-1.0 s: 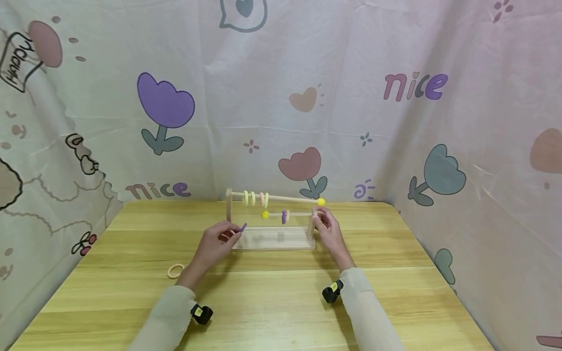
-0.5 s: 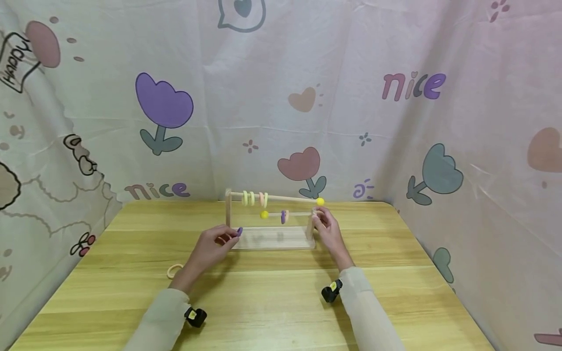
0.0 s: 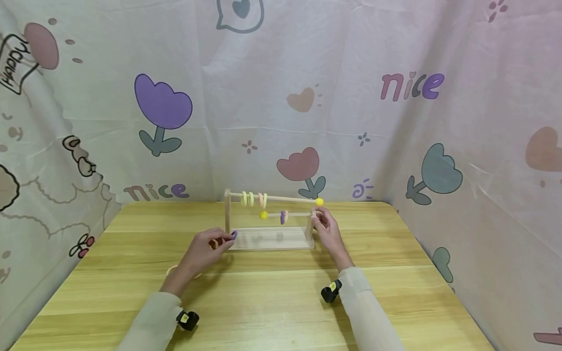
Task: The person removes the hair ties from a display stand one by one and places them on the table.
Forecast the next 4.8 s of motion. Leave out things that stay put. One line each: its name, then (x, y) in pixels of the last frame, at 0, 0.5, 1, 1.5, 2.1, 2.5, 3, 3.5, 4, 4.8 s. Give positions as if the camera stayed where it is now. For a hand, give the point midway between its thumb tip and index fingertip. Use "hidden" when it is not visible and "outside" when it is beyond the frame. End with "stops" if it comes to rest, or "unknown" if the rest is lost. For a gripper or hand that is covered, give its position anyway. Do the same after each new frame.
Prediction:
purple hair tie: (234, 235) (228, 241) (223, 244) (219, 251) (215, 258) (215, 263) (214, 265) (213, 268) stops
left hand: (225, 244) (222, 249) (215, 255) (211, 263) (207, 270) (207, 274) (207, 277) (205, 281) (211, 260) (238, 243)

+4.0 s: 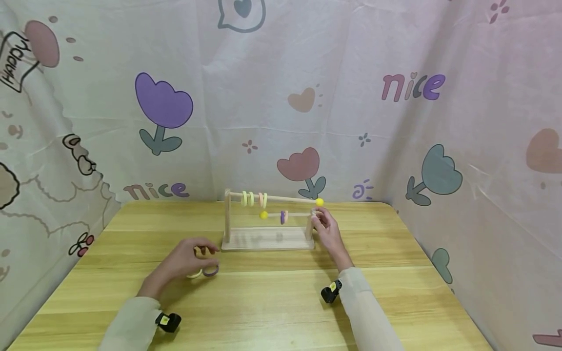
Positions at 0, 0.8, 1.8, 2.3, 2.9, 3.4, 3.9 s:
left hand: (211, 260) (238, 242) (264, 233) (274, 230) (275, 230) (270, 225) (266, 226)

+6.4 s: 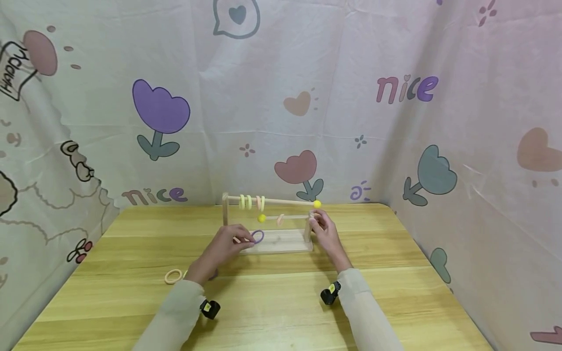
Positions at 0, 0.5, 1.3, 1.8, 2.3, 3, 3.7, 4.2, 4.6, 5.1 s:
purple hair tie: (257, 236) (253, 245) (239, 251) (232, 260) (228, 267) stops
left hand: (247, 246) (242, 254) (228, 262) (221, 271) (217, 277) (216, 278) (216, 281) (215, 277) (220, 266) (234, 261)

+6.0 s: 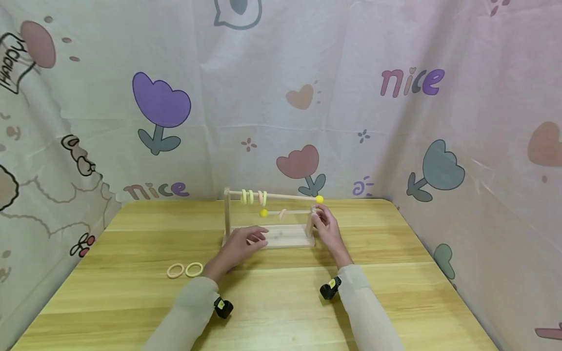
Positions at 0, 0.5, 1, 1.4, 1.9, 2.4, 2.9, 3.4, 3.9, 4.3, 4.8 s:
peach hair tie: (283, 214) (283, 214) (284, 215) (283, 215) (276, 217) (269, 216) (265, 216) (263, 214) (261, 213) stops
left hand: (261, 239) (269, 226) (281, 224) (279, 223) (270, 223) (262, 224) (257, 224) (255, 220) (253, 217) (252, 215) (251, 213)

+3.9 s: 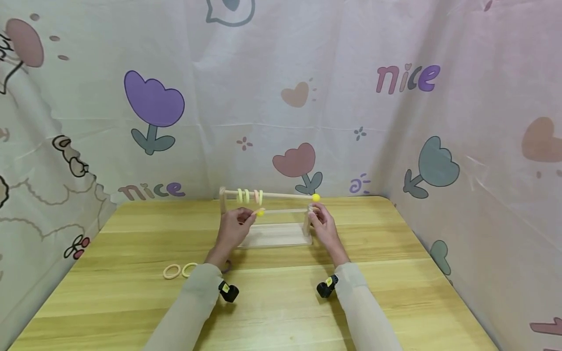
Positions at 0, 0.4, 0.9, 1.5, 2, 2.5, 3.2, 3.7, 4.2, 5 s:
peach hair tie: (257, 213) (257, 210) (256, 210) (252, 208) (250, 210) (242, 212) (246, 224) (247, 233) (243, 241) (242, 253)
left hand: (249, 217) (249, 215) (247, 212) (242, 209) (239, 213) (235, 218) (238, 233) (237, 244) (234, 253) (235, 258)

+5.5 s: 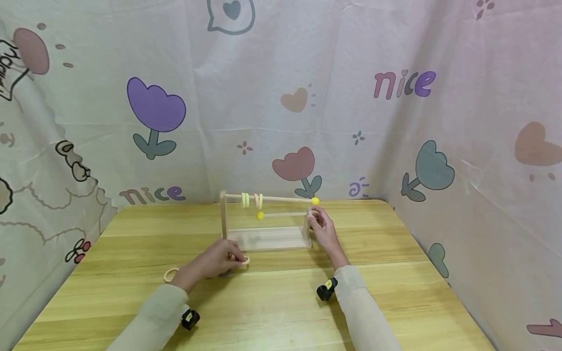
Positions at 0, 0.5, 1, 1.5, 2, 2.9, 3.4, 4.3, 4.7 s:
left hand: (237, 267) (236, 272) (235, 275) (233, 278) (232, 278) (211, 237) (212, 199) (220, 192) (220, 191)

